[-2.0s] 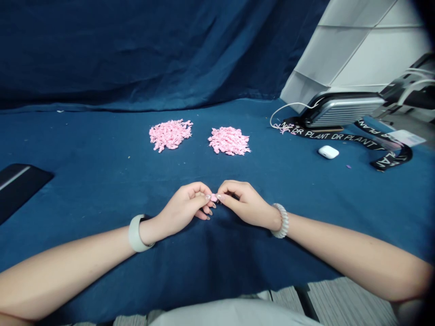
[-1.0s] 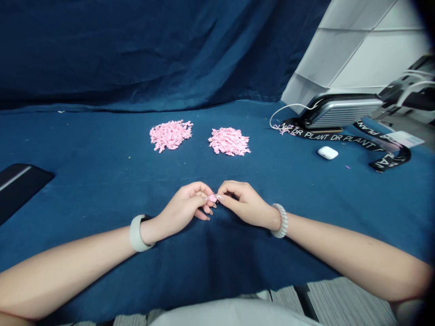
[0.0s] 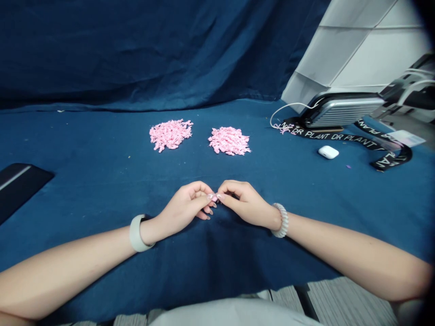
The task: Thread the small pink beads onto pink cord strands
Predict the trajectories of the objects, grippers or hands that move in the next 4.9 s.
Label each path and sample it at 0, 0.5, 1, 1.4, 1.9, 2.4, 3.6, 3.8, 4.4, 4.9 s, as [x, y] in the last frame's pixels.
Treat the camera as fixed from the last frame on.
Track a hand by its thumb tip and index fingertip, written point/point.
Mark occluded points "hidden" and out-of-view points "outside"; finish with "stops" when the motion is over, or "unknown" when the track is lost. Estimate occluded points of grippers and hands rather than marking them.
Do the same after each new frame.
right hand: [219, 195]/[219, 202] [219, 195]/[219, 201] [219, 194]/[218, 201] [219, 195]/[219, 201] [219, 195]/[219, 202] [219, 195]/[218, 202] [220, 190]/[220, 196] [219, 192]/[218, 195] [219, 192]/[216, 195] [219, 193]/[212, 191]

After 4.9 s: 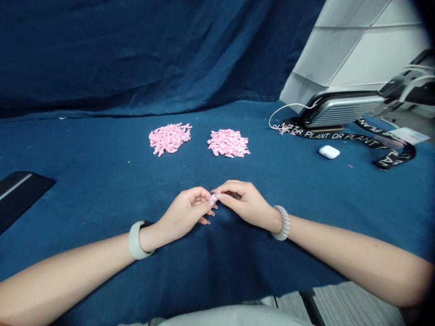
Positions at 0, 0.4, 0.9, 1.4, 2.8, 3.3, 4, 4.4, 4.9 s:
right hand: [218, 197]/[212, 195] [219, 196]/[209, 198] [219, 195]/[214, 200] [219, 195]/[217, 199] [219, 194]/[218, 200] [219, 193]/[220, 200] stops

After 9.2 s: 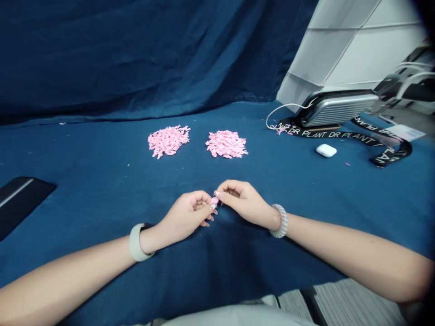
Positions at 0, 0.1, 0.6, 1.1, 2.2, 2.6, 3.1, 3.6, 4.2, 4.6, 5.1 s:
left hand: [220, 204]/[214, 210] [220, 204]/[214, 210] [216, 204]/[214, 207] [216, 203]/[213, 209] [216, 204]/[212, 209] [216, 203]/[213, 208] [215, 204]/[213, 208] [215, 201]/[215, 206] [214, 197]/[213, 207] [216, 200]/[213, 208] [222, 205]/[218, 208]
right hand: [216, 193]/[218, 200] [216, 195]/[218, 201] [217, 192]/[220, 201] [215, 198]/[215, 202] [221, 199]/[214, 195] [218, 200]/[213, 196] [219, 197]/[213, 192] [215, 202]/[212, 191] [218, 201]/[212, 195] [219, 198]/[213, 194] [217, 196]/[216, 202]

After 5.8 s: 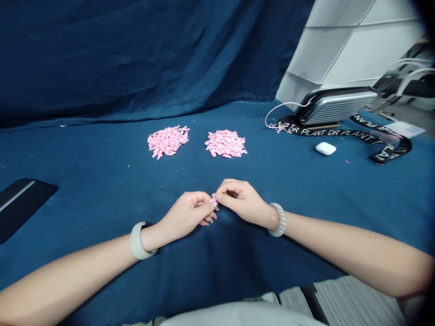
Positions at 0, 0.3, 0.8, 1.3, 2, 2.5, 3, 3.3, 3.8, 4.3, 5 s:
right hand: [217, 196]/[217, 203] [217, 195]/[218, 203] [217, 193]/[219, 200] [218, 189]/[222, 198] [220, 183]/[219, 199] [215, 196]/[218, 201] [216, 194]/[221, 202] [213, 200]/[219, 205] [215, 200]/[222, 206] [213, 211]/[217, 206] [215, 203]/[224, 208]

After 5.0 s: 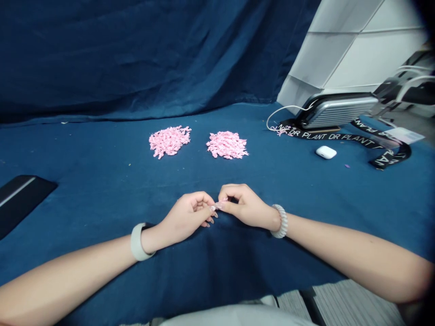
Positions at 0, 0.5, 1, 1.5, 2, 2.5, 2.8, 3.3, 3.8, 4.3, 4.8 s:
left hand: [218, 207]/[214, 211] [219, 207]/[214, 211] [218, 206]/[217, 197] [218, 205]/[213, 210] stops
right hand: [216, 205]/[225, 209] [216, 204]/[223, 209] [215, 204]/[217, 204] [217, 197]/[224, 209] [216, 201]/[213, 203] [217, 199]/[215, 205] [215, 200]/[212, 203] [216, 198]/[218, 208] [217, 197]/[217, 205] stops

